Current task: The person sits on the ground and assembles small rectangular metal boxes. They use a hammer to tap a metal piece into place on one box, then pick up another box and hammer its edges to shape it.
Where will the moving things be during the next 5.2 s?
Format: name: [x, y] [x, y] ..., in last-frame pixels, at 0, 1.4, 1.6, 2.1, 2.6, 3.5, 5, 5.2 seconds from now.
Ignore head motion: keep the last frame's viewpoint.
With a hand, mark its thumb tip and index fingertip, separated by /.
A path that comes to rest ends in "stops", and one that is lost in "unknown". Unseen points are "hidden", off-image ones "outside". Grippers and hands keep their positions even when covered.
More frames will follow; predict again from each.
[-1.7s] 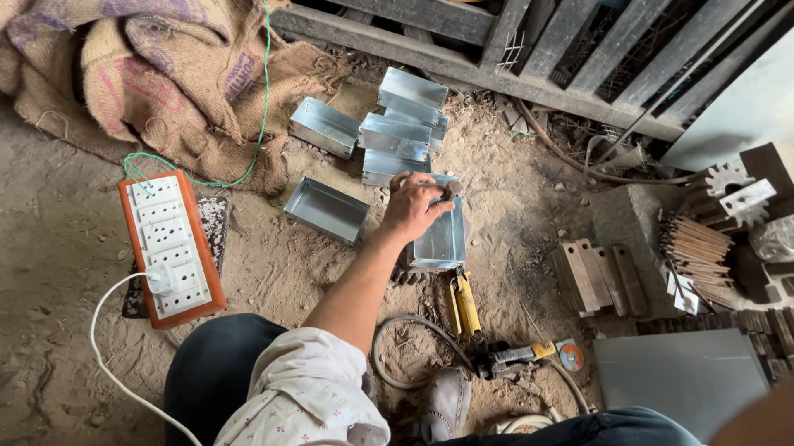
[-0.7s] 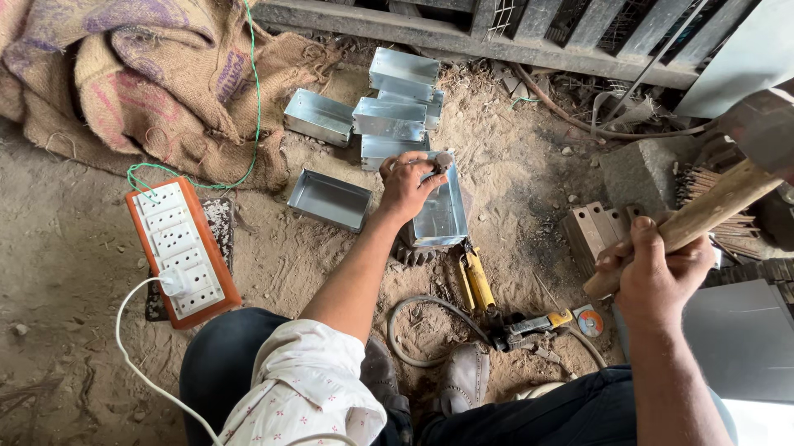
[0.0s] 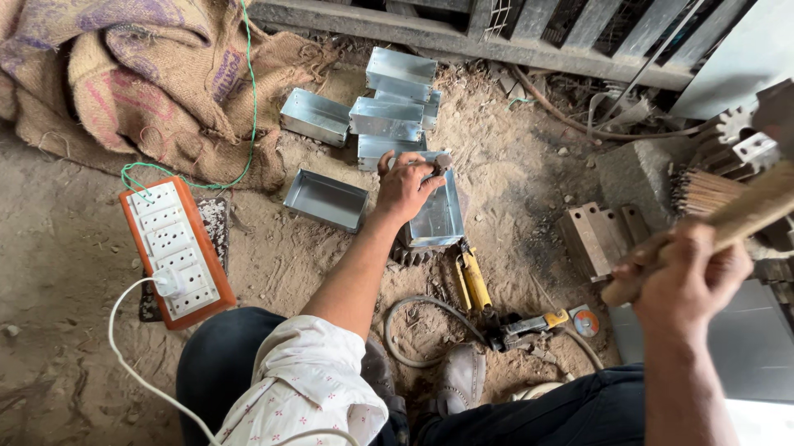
wooden-handled hammer: [751, 208] [638, 182] [639, 180] [579, 168] [529, 157] [635, 148] [547, 200] [523, 223]
flat steel chisel: [438, 167] [437, 168] [438, 169] [440, 170] [440, 171] [436, 163] [357, 148] [365, 228]
left hand: [443, 183]/[435, 174] [444, 182]/[437, 173] [445, 184]/[437, 174] [446, 184]/[439, 174] [446, 182]/[437, 174] [444, 180]/[436, 169] [370, 145]/[370, 152] [370, 221]/[359, 231]
right hand: [690, 227]/[674, 240] [593, 216]/[593, 234] [596, 214]/[593, 230] [612, 182]/[605, 200] [511, 196]/[516, 211] [609, 183]/[601, 209] [527, 229]/[535, 246] [526, 261]/[537, 269]

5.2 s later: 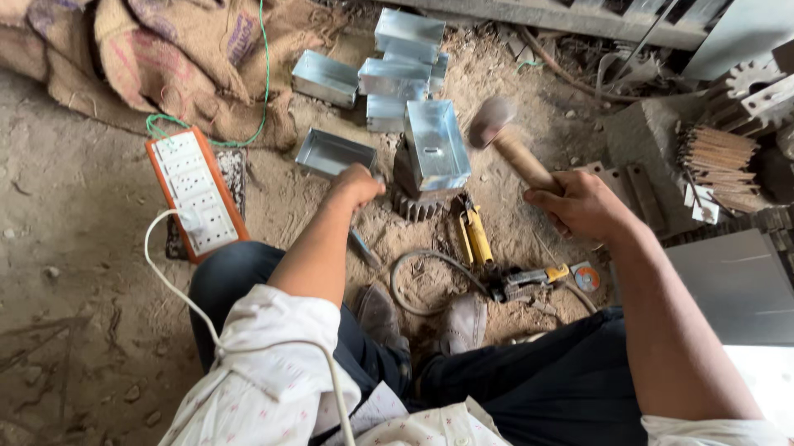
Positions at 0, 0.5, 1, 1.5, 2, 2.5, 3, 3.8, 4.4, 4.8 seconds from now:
wooden-handled hammer: [521, 159] [458, 287] [455, 302] stops
flat steel chisel: [376, 183] [372, 269] stops
rectangular sheet-metal box: [437, 146] [437, 146] [437, 146] [430, 144] [463, 113] [474, 135] [478, 149] [472, 157] [472, 157] [481, 140]
left hand: [381, 179]/[370, 189] [381, 161]/[375, 161] [390, 164]/[385, 158] [384, 158]/[379, 151] [370, 135]/[354, 110] [353, 116]/[383, 119] [356, 118]/[419, 136] [355, 125]/[421, 148] [363, 127]/[418, 152] [371, 128]/[393, 138]
right hand: [527, 201]/[538, 211] [478, 291]/[484, 279] [453, 240]/[472, 243] [446, 171]/[436, 191] [509, 152]/[513, 145] [535, 177]/[529, 150] [534, 187]/[525, 146] [527, 192]/[523, 149] [530, 191]/[523, 151] [537, 183]/[542, 142]

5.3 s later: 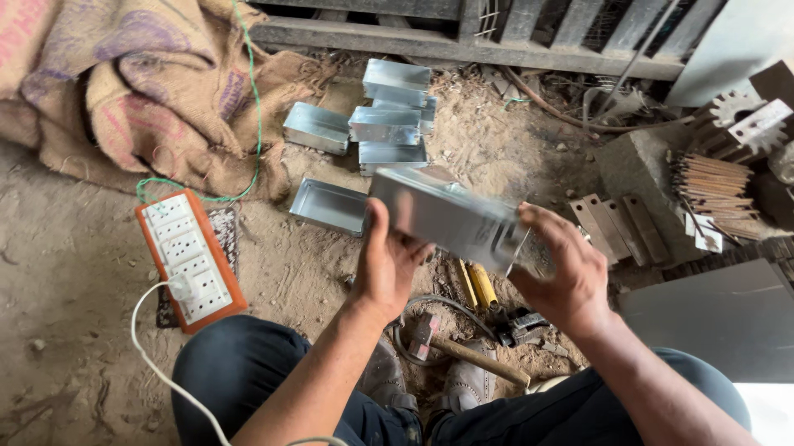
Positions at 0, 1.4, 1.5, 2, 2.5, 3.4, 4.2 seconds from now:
rectangular sheet-metal box: [447, 218] [415, 241] [419, 240] [443, 231] [450, 225] [426, 234] [432, 240]
left hand: [371, 204]/[410, 200] [289, 219]/[364, 154] [297, 217]/[365, 157] [353, 192]/[333, 187] [350, 197]/[332, 190] [336, 221]/[424, 191] [342, 224]/[430, 195]
right hand: [503, 254]/[530, 212] [474, 348]/[482, 246] [473, 350]/[476, 240] [466, 289]/[488, 208] [466, 270]/[501, 202] [525, 253]/[546, 187] [516, 260]/[525, 204]

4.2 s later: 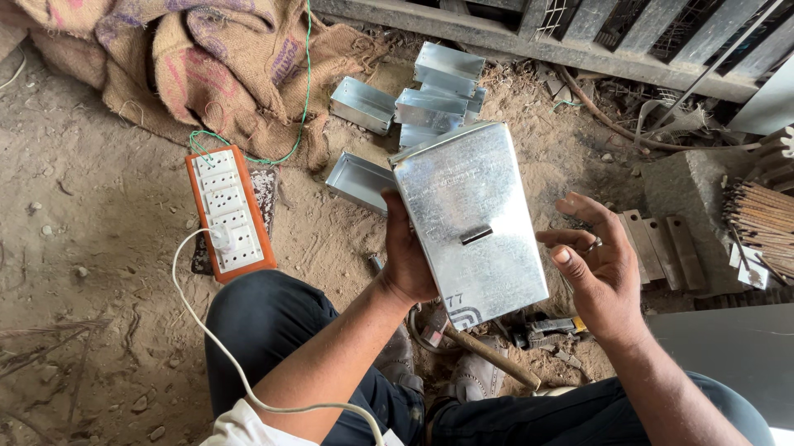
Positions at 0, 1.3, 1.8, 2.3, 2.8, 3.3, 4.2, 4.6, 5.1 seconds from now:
left hand: [385, 195]/[474, 181] [384, 191]/[467, 172] [385, 191]/[469, 174] [385, 192]/[469, 176] [387, 194]/[470, 178] [421, 183]/[456, 178] [429, 187]/[474, 192] [429, 190]/[479, 192] [427, 188]/[485, 191]
right hand: [556, 254]/[571, 201] [553, 247]/[567, 201] [549, 247]/[562, 202] [549, 249]/[562, 204] [549, 249]/[562, 203] [536, 262]/[553, 204] [499, 302]/[507, 221] [510, 303]/[547, 211] [502, 315]/[509, 226]

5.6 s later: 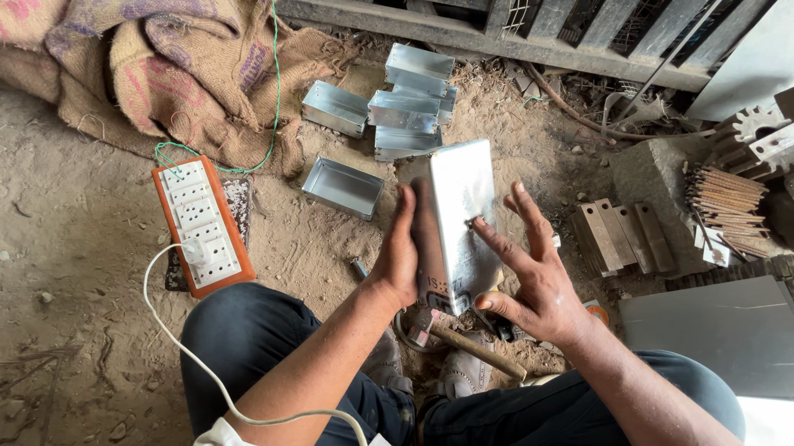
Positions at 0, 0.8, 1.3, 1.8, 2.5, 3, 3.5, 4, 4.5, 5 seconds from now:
rectangular sheet-metal box: [454, 225] [446, 220] [441, 213] [437, 218] [557, 178] [562, 175] [536, 234] [546, 174] stops
left hand: [399, 190]/[450, 188] [407, 194]/[438, 180] [360, 195]/[440, 176] [392, 185]/[420, 178] [405, 192]/[411, 183] [396, 186]/[401, 173] [389, 181]/[393, 168] [397, 184]/[401, 174] [364, 165]/[371, 193] [320, 150]/[342, 172]
right hand: [479, 306]/[482, 222] [481, 291]/[484, 220] [524, 270]/[514, 207] [484, 285]/[494, 203] [614, 199]/[532, 181] [615, 199]/[547, 182] [532, 231]/[560, 228] [540, 259]/[530, 229] [505, 296]/[493, 261] [500, 300]/[490, 262]

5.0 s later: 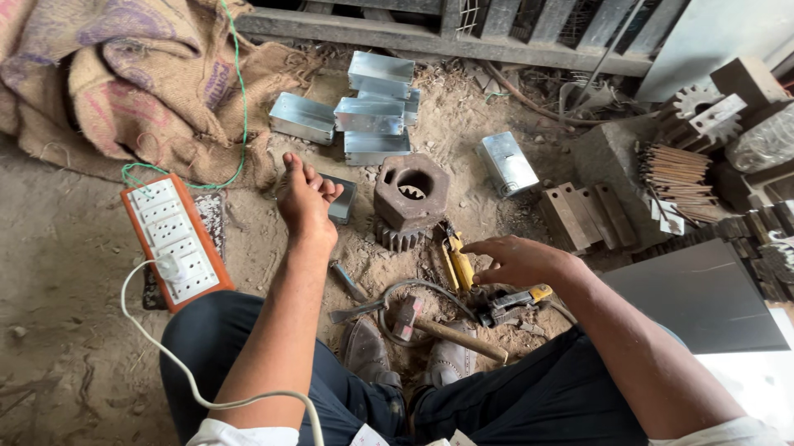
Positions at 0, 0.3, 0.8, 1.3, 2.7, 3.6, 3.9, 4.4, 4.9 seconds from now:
rectangular sheet-metal box: [325, 197] [325, 197] [325, 197] [325, 197] [325, 197] [318, 177] [317, 190] [361, 209] [383, 204]
left hand: [288, 155]/[311, 174] [287, 155]/[310, 172] [290, 152]/[311, 172] [286, 151]/[308, 169] [330, 173]/[332, 175] [325, 208]/[322, 211] [326, 193]/[323, 193] [365, 175]/[365, 170] [392, 231]/[401, 185]
right hand: [472, 281]/[461, 247] [471, 283]/[460, 250] [472, 283]/[459, 251] [471, 283]/[460, 251] [468, 283]/[457, 250] [467, 287]/[453, 259] [464, 282]/[452, 253] [467, 296]/[458, 266] [439, 345]/[443, 324]

